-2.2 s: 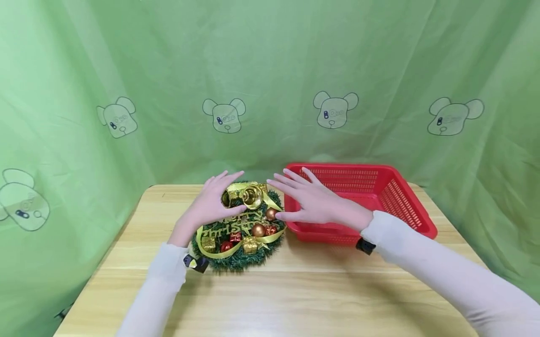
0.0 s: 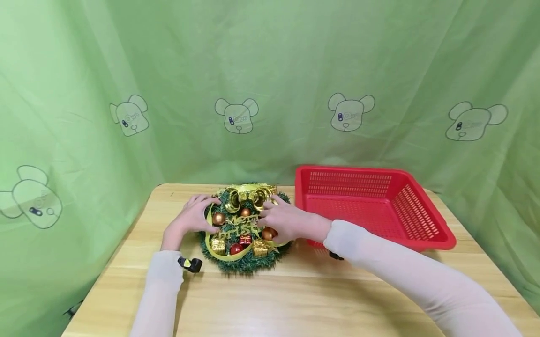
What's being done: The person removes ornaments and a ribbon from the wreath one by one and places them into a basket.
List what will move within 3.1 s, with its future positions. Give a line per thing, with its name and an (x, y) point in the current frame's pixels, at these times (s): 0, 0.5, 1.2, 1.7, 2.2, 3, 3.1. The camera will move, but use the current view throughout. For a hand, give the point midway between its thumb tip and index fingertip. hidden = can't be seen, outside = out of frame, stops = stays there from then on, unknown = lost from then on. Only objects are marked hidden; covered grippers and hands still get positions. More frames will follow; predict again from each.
copper-gold ball ornament: (268, 233) (267, 232) (268, 231) (267, 225) (265, 216) (291, 181) (300, 173)
right hand: (280, 233) (283, 234) (282, 231) (280, 226) (279, 217) (305, 183) (311, 177)

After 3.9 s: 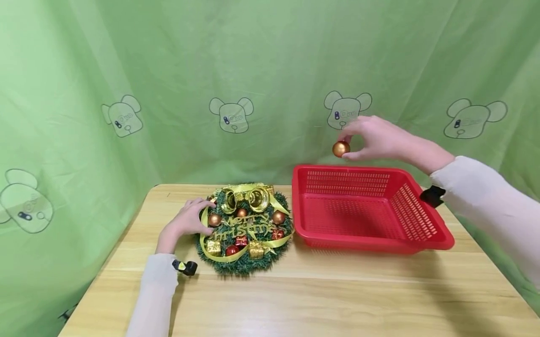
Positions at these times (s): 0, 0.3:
copper-gold ball ornament: (340, 149) (337, 165)
right hand: (354, 153) (350, 167)

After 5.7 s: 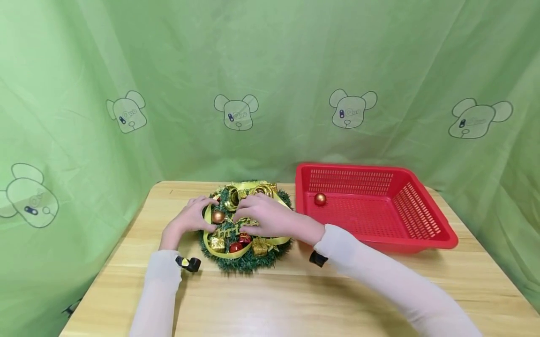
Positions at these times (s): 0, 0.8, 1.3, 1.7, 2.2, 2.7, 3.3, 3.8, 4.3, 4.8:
shiny red ball ornament: (236, 248) (236, 248) (237, 248) (237, 248) (235, 243) (235, 233) (243, 224) (264, 205) (293, 182) (316, 172)
right hand: (251, 226) (245, 248) (247, 251) (249, 251) (246, 245) (246, 234) (255, 224) (276, 206) (306, 183) (328, 174)

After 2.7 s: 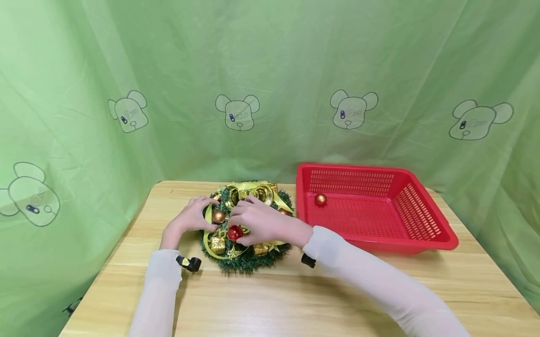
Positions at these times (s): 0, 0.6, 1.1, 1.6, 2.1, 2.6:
shiny red ball ornament: (235, 233) (244, 223) (265, 205) (294, 182) (317, 172) (334, 172)
right hand: (246, 234) (256, 224) (277, 206) (307, 183) (329, 175) (347, 174)

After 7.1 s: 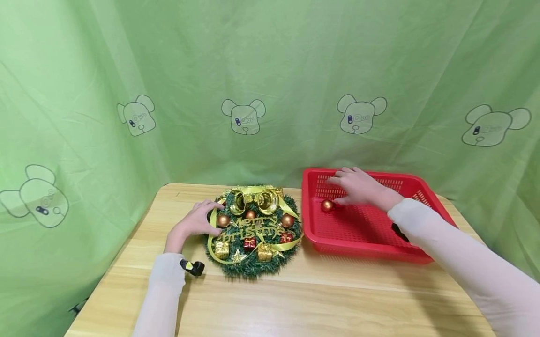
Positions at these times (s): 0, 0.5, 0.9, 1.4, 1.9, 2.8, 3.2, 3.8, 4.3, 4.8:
copper-gold ball ornament: (288, 221) (288, 221) (288, 221) (288, 221) (286, 220) (285, 221) (282, 221) (276, 222) (271, 221) (270, 214)
right hand: (343, 192) (322, 182) (299, 188) (284, 208) (290, 218) (301, 219) (299, 221) (288, 224) (282, 223) (281, 215)

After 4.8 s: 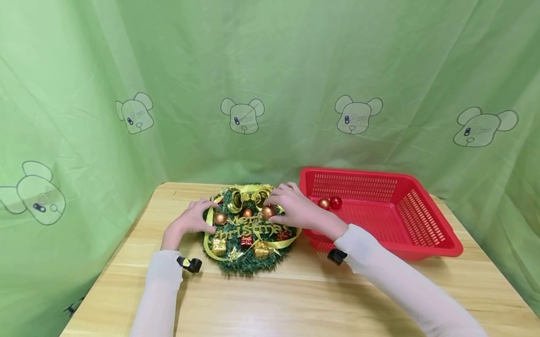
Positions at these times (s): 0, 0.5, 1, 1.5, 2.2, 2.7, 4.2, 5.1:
copper-gold ball ornament: (268, 213) (272, 206) (288, 190) (307, 181) (327, 174) (332, 185) (321, 202) (321, 208)
right hand: (280, 213) (284, 207) (299, 192) (318, 183) (338, 177) (344, 186) (331, 204) (331, 208)

